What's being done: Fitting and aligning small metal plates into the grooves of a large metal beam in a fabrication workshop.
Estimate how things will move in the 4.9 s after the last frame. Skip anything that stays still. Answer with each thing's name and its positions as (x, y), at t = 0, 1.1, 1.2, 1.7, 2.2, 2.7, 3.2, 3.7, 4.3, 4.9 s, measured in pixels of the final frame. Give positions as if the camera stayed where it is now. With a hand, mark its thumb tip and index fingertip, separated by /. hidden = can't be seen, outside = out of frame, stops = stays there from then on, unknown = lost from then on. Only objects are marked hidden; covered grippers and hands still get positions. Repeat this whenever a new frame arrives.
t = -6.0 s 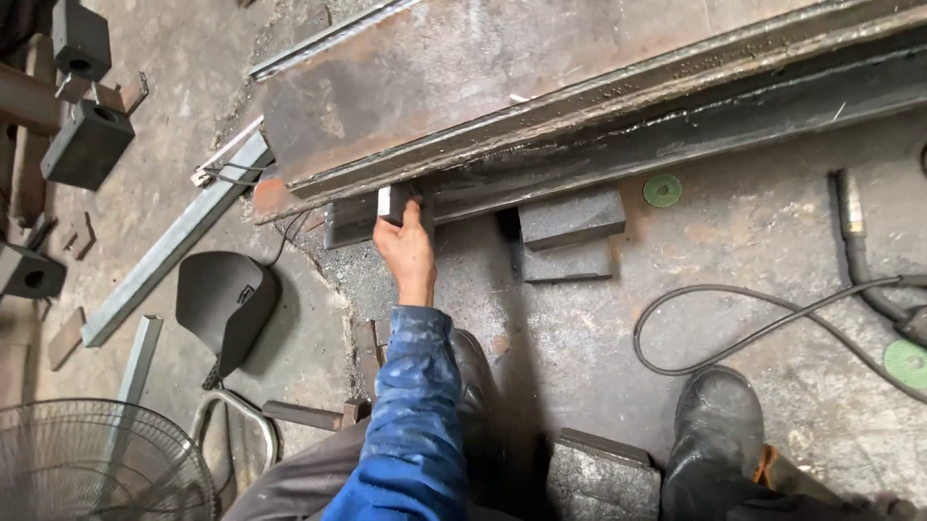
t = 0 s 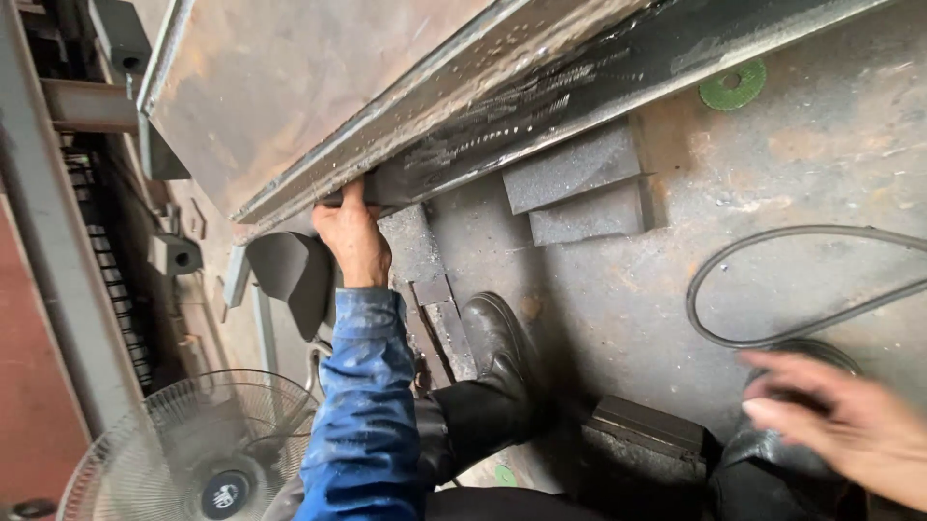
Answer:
arch-shaped steel plate with round hole: (352, 192) (362, 213) (359, 217) (380, 209) (380, 209) (351, 175) (369, 174) (376, 171) (408, 149) (413, 155)
left hand: (351, 174)/(351, 170) (375, 198)/(385, 201) (374, 200)/(382, 201) (374, 302)/(358, 276) (426, 358)/(436, 341) (439, 295)/(467, 277) (463, 283)/(492, 257) (469, 276)/(495, 254) (509, 284)/(535, 255) (520, 275)/(541, 251)
right hand: (739, 414)/(729, 371) (722, 407)/(728, 379) (728, 407)/(734, 380) (795, 369)/(797, 343) (481, 254)/(516, 192) (365, 195)/(390, 176) (386, 176)/(384, 146) (412, 181)/(395, 173) (421, 161)/(423, 119) (427, 167)/(430, 124)

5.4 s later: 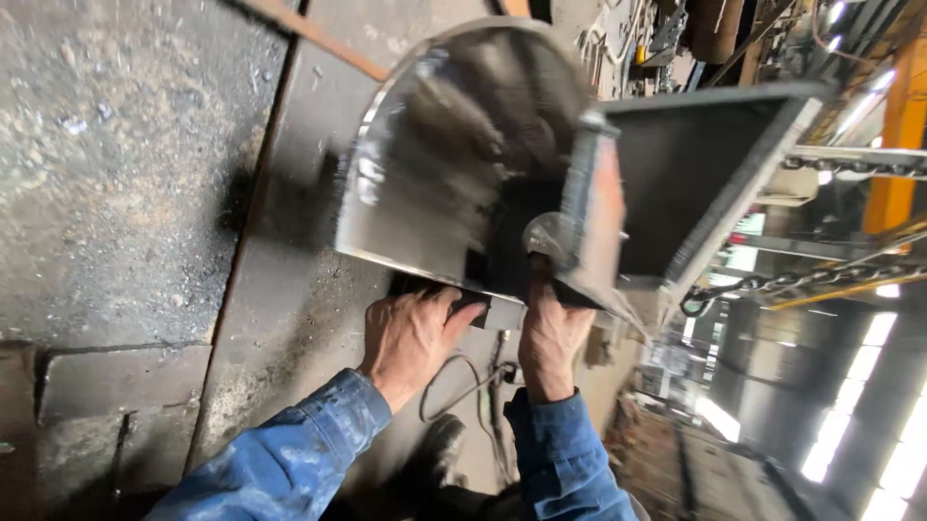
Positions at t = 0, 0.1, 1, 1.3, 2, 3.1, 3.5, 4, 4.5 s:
arch-shaped steel plate with round hole: (529, 246) (517, 265) (579, 270) (596, 285) (588, 290) (572, 276) (567, 276) (580, 261) (603, 241)
left hand: (481, 308)/(459, 300) (489, 303)/(468, 297) (506, 266)/(488, 263) (503, 268)/(481, 271) (488, 271)/(470, 279) (487, 271)/(474, 276) (478, 270)/(468, 274) (653, 330)/(645, 295) (626, 288)/(593, 264)
right hand: (542, 265)/(558, 249) (544, 266)/(553, 257) (564, 273)/(558, 254) (588, 292)/(590, 258) (599, 310)/(592, 280) (578, 296)/(575, 272) (575, 297)/(575, 268) (593, 291)/(609, 260) (542, 378)/(571, 335)

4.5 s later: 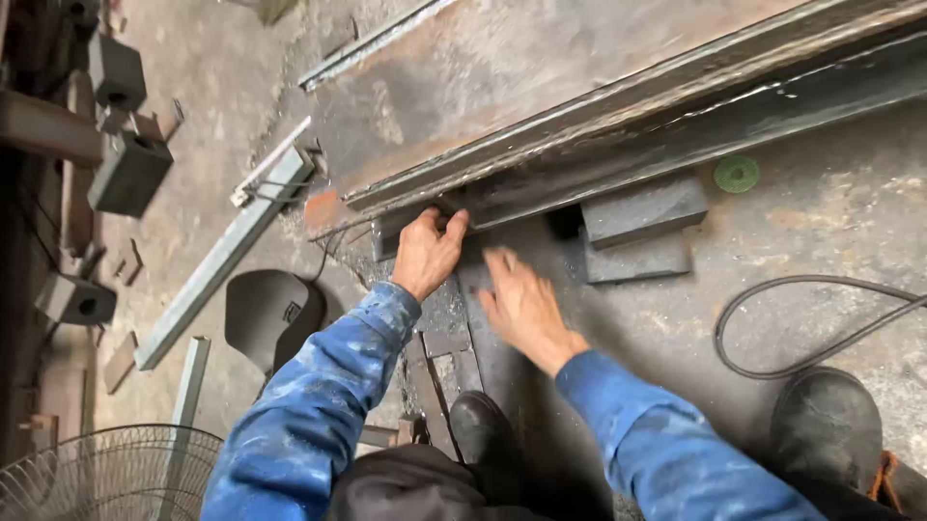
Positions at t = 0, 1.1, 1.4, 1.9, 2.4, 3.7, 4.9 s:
left hand: (461, 209)/(450, 218) (462, 191)/(453, 225) (459, 188)/(459, 216) (466, 185)/(460, 197) (464, 190)/(461, 205) (457, 195)/(446, 193) (464, 192)/(454, 222)
right hand: (482, 293)/(490, 254) (466, 305)/(470, 246) (450, 300)/(466, 245) (450, 292)/(465, 239) (461, 289)/(468, 238) (472, 296)/(464, 247) (469, 293)/(470, 248)

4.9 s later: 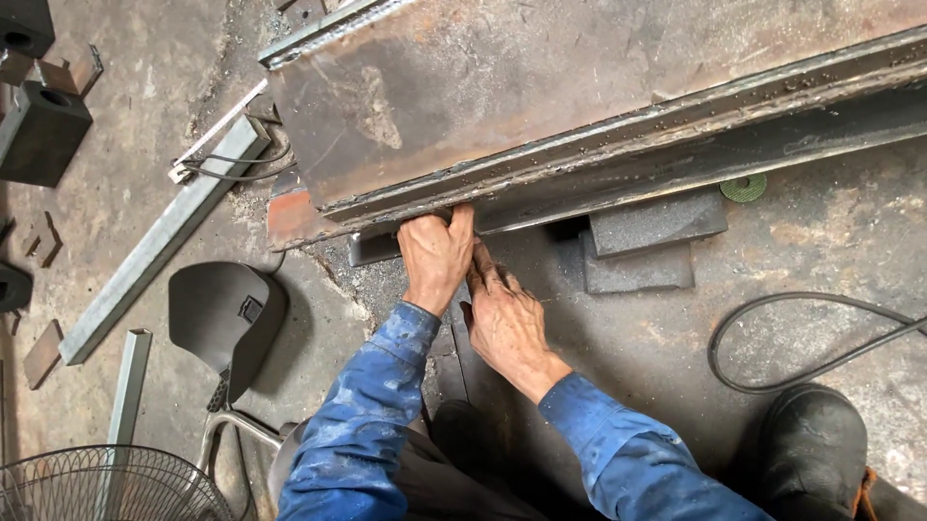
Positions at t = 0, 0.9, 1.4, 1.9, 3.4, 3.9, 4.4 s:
arch-shaped steel plate with round hole: (456, 213) (457, 218) (461, 225) (448, 253) stops
left hand: (464, 198)/(452, 230) (465, 201)/(453, 229) (469, 210)/(459, 231) (477, 251)/(466, 262) (476, 254)/(469, 247) stops
right hand: (472, 307)/(471, 258) (468, 312)/(472, 258) (483, 269)/(476, 268) (484, 263)/(477, 282) (483, 265)/(481, 272) (483, 264)/(483, 280) (483, 263)/(487, 283)

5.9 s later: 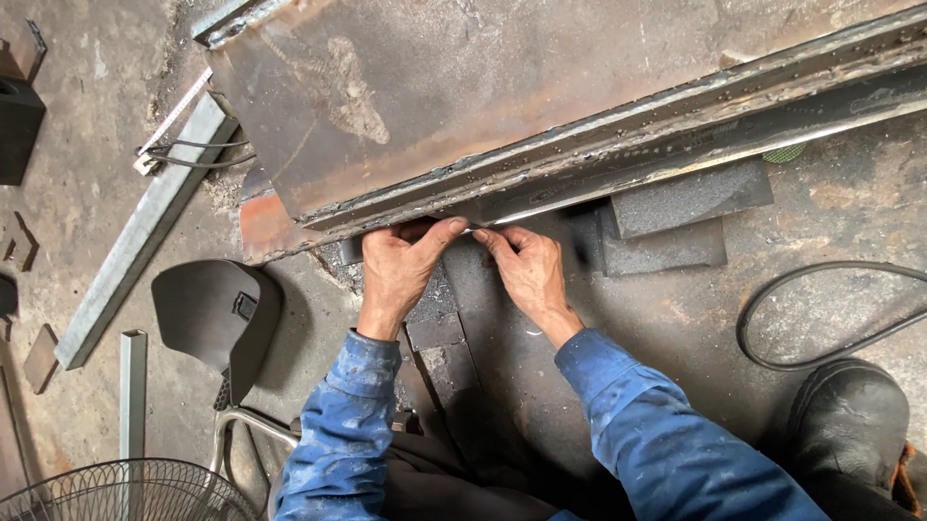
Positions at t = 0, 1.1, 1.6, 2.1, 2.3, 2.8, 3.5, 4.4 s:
arch-shaped steel plate with round hole: (435, 220) (443, 214) (457, 204) (453, 208) (453, 211) (448, 215) (445, 219) (438, 215)
left hand: (458, 225)/(448, 212) (462, 219)/(457, 207) (478, 212)/(470, 201) (469, 215)/(464, 208) (467, 217)/(463, 212) (460, 221)/(456, 215) (464, 226)/(457, 221) (449, 227)/(443, 217)
right hand: (481, 233)/(487, 246) (480, 228)/(483, 244) (484, 219)/(487, 247) (484, 225)/(484, 248) (483, 224)/(480, 239) (480, 226)/(474, 236) (478, 230)/(473, 245) (475, 264)/(473, 264)

